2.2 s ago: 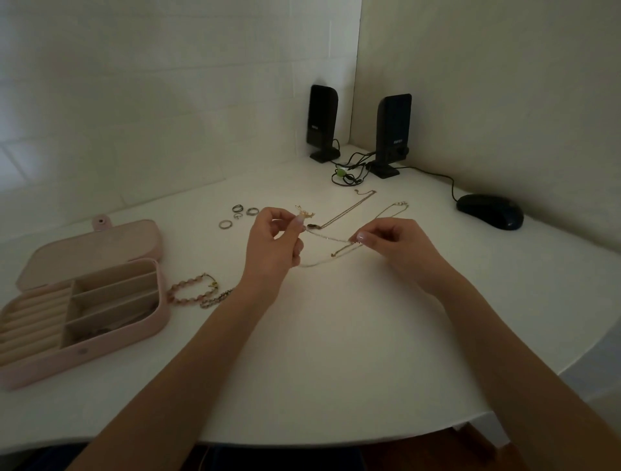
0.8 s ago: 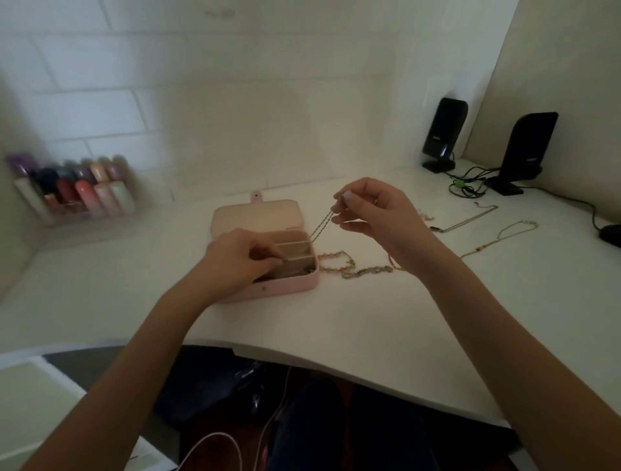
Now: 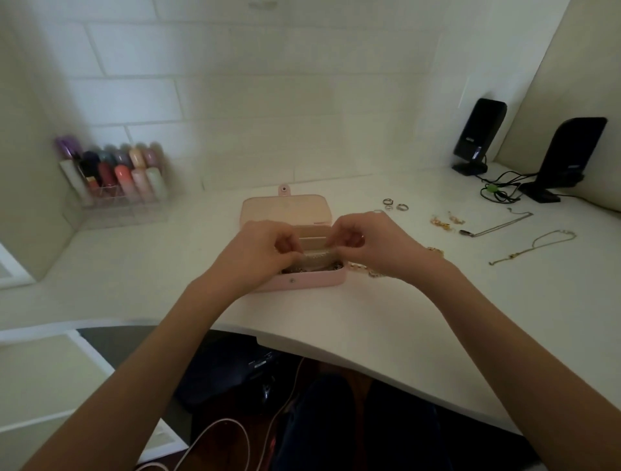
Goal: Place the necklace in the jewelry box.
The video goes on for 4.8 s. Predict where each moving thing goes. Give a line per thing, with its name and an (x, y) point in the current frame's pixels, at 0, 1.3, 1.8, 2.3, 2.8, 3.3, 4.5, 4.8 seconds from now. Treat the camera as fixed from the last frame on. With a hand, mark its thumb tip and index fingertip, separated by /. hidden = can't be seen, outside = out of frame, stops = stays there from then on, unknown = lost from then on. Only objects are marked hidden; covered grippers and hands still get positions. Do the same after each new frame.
thin gold necklace with flower charm: (534, 247) (534, 247) (529, 250) (533, 242) (488, 204) (389, 193) (301, 224) (303, 226)
left hand: (304, 257)/(301, 257) (512, 269)/(512, 254) (508, 266)/(495, 275) (530, 258)/(503, 240) (460, 221)/(477, 242) (334, 215)/(341, 238) (296, 245)/(303, 244) (298, 251)/(298, 254)
right hand: (337, 250)/(328, 249) (581, 233)/(578, 219) (548, 226)/(542, 224) (534, 199)/(525, 198) (512, 187)/(504, 183) (448, 153)/(450, 154) (303, 158)/(300, 160) (308, 160)/(306, 162)

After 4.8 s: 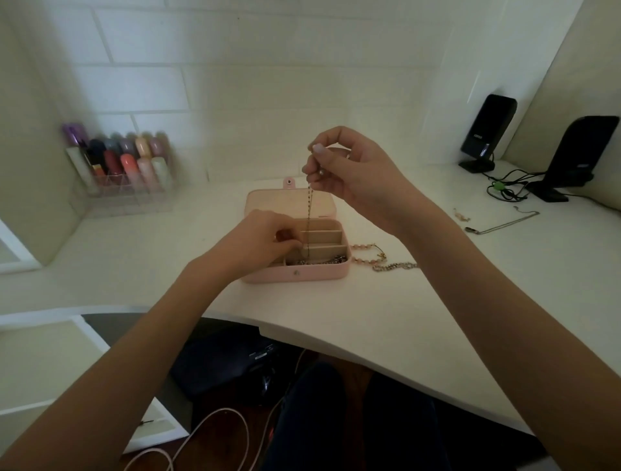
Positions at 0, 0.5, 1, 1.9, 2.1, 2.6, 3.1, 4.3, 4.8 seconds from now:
thin gold necklace with flower charm: (309, 218) (316, 207) (328, 257) (331, 258) (332, 258) (333, 259) hidden hidden hidden
necklace with dark pendant: (503, 224) (503, 224) (503, 224) (503, 224) (503, 224) (503, 224) (503, 224) (495, 207) (391, 219)
left hand: (302, 243)/(302, 247) (312, 232)/(315, 222) (306, 253)/(306, 254) (305, 245)/(311, 242) (305, 247)/(313, 242) (307, 247)/(314, 243) (368, 220)/(371, 223) (467, 205)/(476, 228) (342, 204)/(352, 210)
right hand: (316, 152)/(313, 154) (326, 177)/(326, 178) (344, 239)/(341, 240) (343, 243)/(343, 247) (344, 243)/(344, 246) (345, 244)/(347, 249) (481, 216)/(472, 210) (551, 178)/(553, 179) (435, 206)/(441, 207)

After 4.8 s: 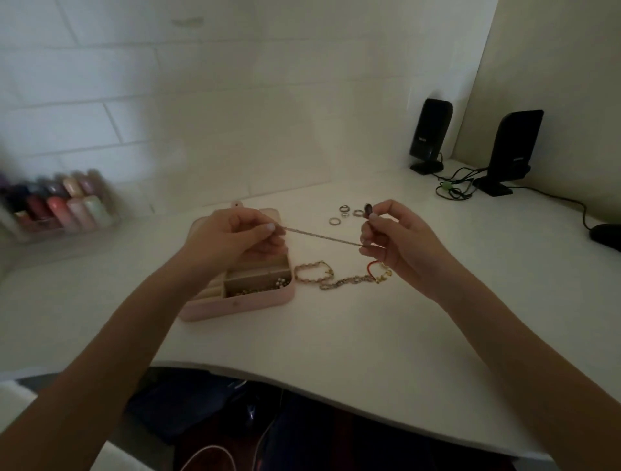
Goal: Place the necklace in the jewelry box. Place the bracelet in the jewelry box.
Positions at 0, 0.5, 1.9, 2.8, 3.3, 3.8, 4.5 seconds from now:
necklace with dark pendant: (325, 237) (254, 249) (256, 280) hidden hidden hidden hidden
silver chain-link bracelet: (345, 282) (345, 282) (345, 282) (358, 268) (342, 243) (260, 256) (267, 270)
left hand: (272, 227)/(282, 233) (226, 238)/(238, 242) (258, 275)/(259, 282) (326, 249)/(329, 238) (329, 241)/(326, 239) (243, 252)/(242, 246) (254, 252)/(263, 251)
right hand: (368, 218)/(371, 219) (327, 214)/(326, 217) (300, 254)/(307, 248) (364, 235)/(360, 243) (339, 213)/(340, 210) (280, 246)/(284, 243) (361, 235)/(368, 233)

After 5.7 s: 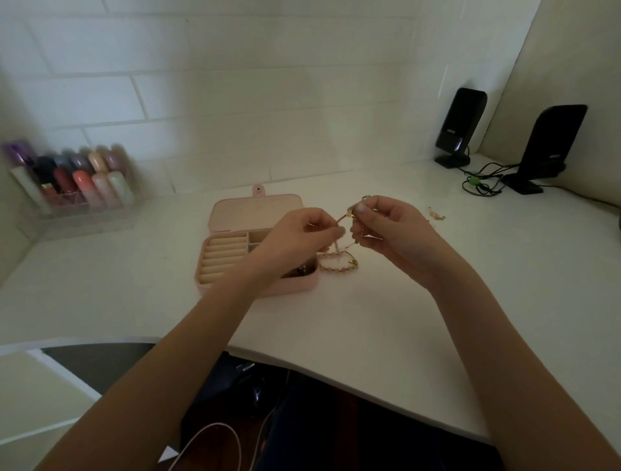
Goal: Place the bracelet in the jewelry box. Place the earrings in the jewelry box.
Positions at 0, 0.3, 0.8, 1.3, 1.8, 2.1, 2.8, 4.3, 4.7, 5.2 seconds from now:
red cord bracelet with gold charms: (343, 221) (294, 225) (282, 255) (293, 255) hidden hidden hidden hidden hidden hidden
pink beaded gold bracelet: (338, 261) (338, 261) (339, 261) (340, 261) (329, 236) (310, 236) (285, 247) (345, 262) stops
yellow gold dangling earrings: (423, 223) (423, 223) (423, 223) (423, 223) (423, 223) (423, 223) (423, 223) (423, 223) (421, 226) (364, 221)
left hand: (343, 228)/(340, 233) (278, 225)/(277, 228) (263, 251)/(254, 256) (280, 231)/(284, 229) (329, 231)/(323, 239) (299, 225)/(292, 227) (274, 248)/(269, 247) (332, 220)/(336, 215) (339, 225)/(344, 220) (368, 226)/(372, 207)
right hand: (354, 208)/(351, 215) (320, 222)/(325, 229) (300, 248)/(306, 243) (342, 253)/(350, 256) (331, 218)/(331, 221) (321, 234)/(313, 225) (295, 247)/(306, 251) (435, 225)/(433, 226) (424, 224)/(427, 227) (360, 217)/(367, 218)

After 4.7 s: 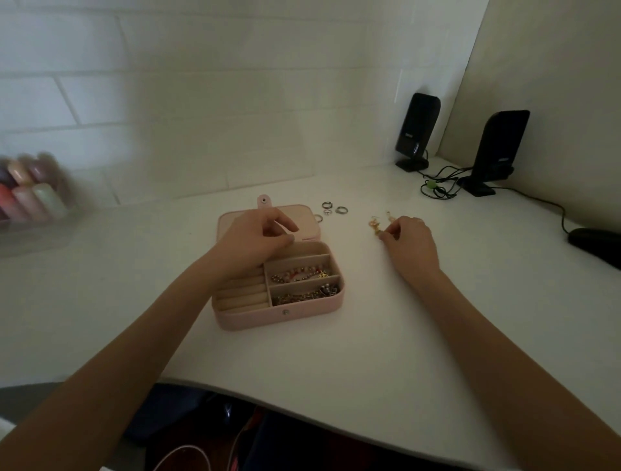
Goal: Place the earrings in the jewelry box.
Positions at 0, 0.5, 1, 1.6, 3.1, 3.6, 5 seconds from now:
yellow gold dangling earrings: (378, 232) (313, 233) (253, 221) (217, 247) (220, 263) (218, 268) (226, 264)
left hand: (293, 236)/(298, 230) (320, 237)/(324, 216) (266, 218)/(262, 206) (219, 262)/(209, 247) (220, 273)/(213, 270) (223, 275)/(217, 271) (228, 274)/(221, 271)
right hand: (383, 230)/(386, 232) (313, 227)/(320, 228) (265, 211)/(259, 199) (228, 234)/(226, 229) (240, 251)/(227, 252) (237, 263)/(230, 255) (234, 242)/(240, 242)

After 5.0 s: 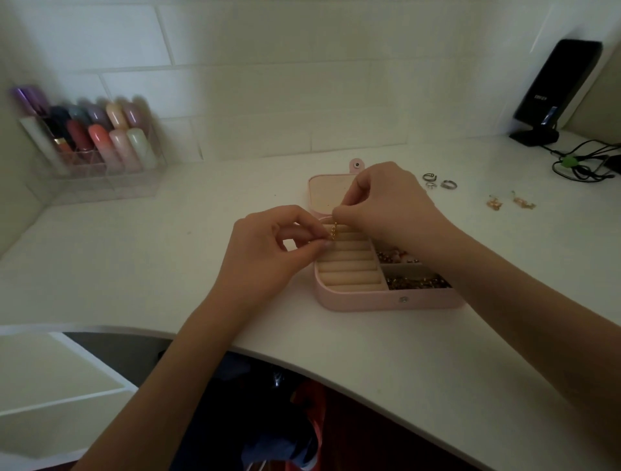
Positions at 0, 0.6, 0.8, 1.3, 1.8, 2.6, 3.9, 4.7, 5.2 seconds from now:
yellow gold dangling earrings: (334, 231) (330, 232) (342, 231) (343, 227) (337, 225) (339, 227) (316, 213) (324, 226) (336, 227)
left hand: (330, 244)/(324, 239) (328, 241)/(324, 235) (329, 240)/(325, 236) (344, 237)/(347, 236) (337, 222)/(319, 221) (334, 233)/(343, 227) (306, 204)/(294, 205) (321, 217)/(310, 217) (339, 231)/(333, 227)
right hand: (335, 207)/(340, 208) (326, 212)/(334, 214) (343, 207)/(347, 206) (332, 207)/(340, 214) (334, 200)/(351, 211) (336, 208)/(346, 214) (332, 212)/(330, 211) (341, 199)/(323, 200) (327, 217)/(334, 201)

